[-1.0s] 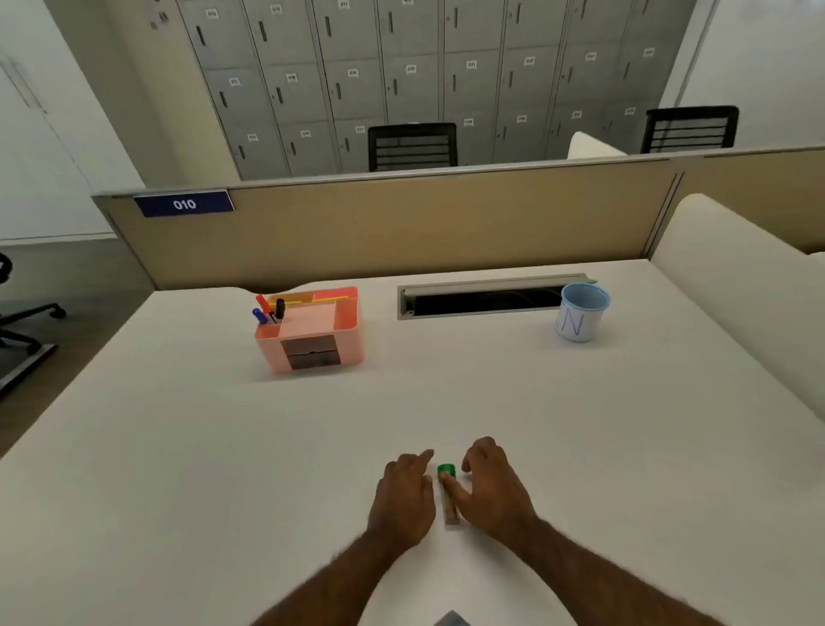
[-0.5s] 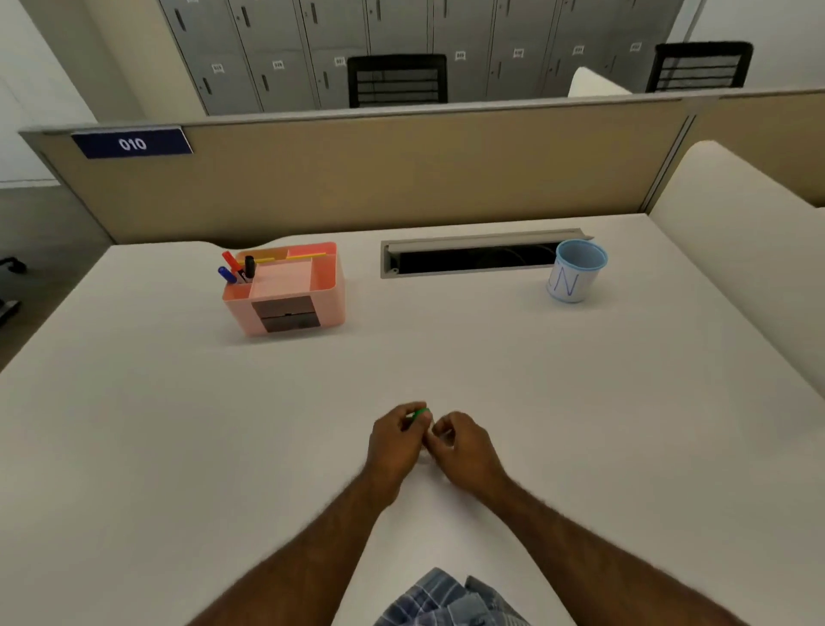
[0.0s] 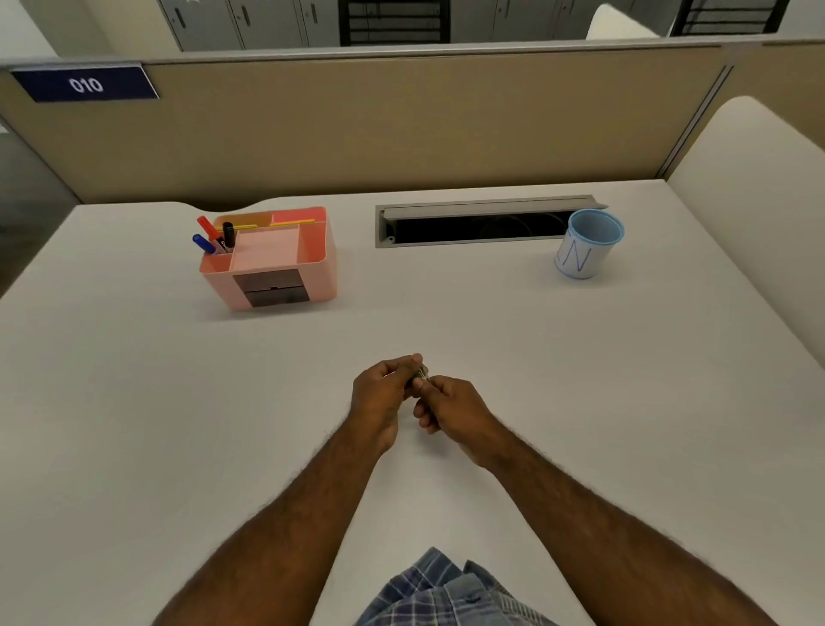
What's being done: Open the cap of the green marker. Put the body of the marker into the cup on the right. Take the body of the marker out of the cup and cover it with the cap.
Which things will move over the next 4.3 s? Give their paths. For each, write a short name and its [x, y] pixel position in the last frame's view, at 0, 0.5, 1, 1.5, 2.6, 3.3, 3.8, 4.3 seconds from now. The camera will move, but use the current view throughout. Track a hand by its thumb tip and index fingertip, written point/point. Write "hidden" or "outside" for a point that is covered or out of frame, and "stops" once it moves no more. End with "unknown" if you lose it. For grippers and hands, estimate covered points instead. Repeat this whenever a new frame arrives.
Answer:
green marker cap: [411, 377] [407, 353] [402, 344] [405, 336] [406, 338] [400, 333] stops
clear tube-like marker body: [423, 377] [416, 377] [462, 321] [630, 208] [608, 225] [458, 316] [420, 351] [418, 353]
left hand: [418, 360]/[418, 367] [405, 333]/[406, 343] [400, 328]/[405, 332] [403, 323]/[405, 327] [407, 324]/[409, 327] [397, 319]/[402, 327] [396, 325]/[402, 330] [391, 327]/[402, 335]
right hand: [417, 377]/[407, 398] [412, 376]/[403, 393] [459, 334]/[461, 317] [626, 219]/[671, 181] [615, 234]/[631, 174] [456, 323]/[451, 320] [419, 356]/[416, 346] [408, 354]/[412, 341]

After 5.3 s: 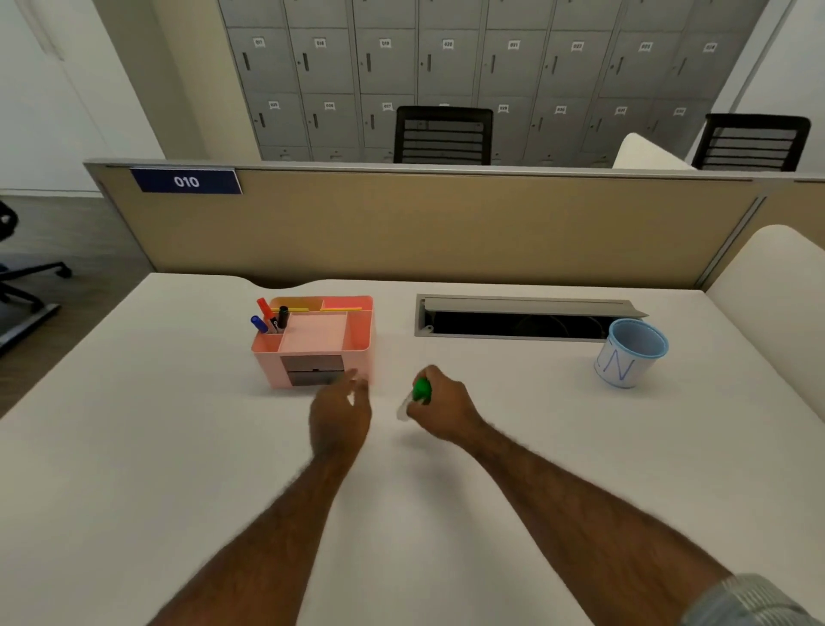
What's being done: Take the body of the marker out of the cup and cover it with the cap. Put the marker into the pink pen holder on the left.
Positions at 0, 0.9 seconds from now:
green marker cap: [421, 388] [328, 331]
clear tube-like marker body: [409, 405] [306, 331]
left hand: [361, 377]/[357, 377] [310, 367]/[280, 339]
right hand: [410, 408]/[417, 394] [320, 340]/[322, 324]

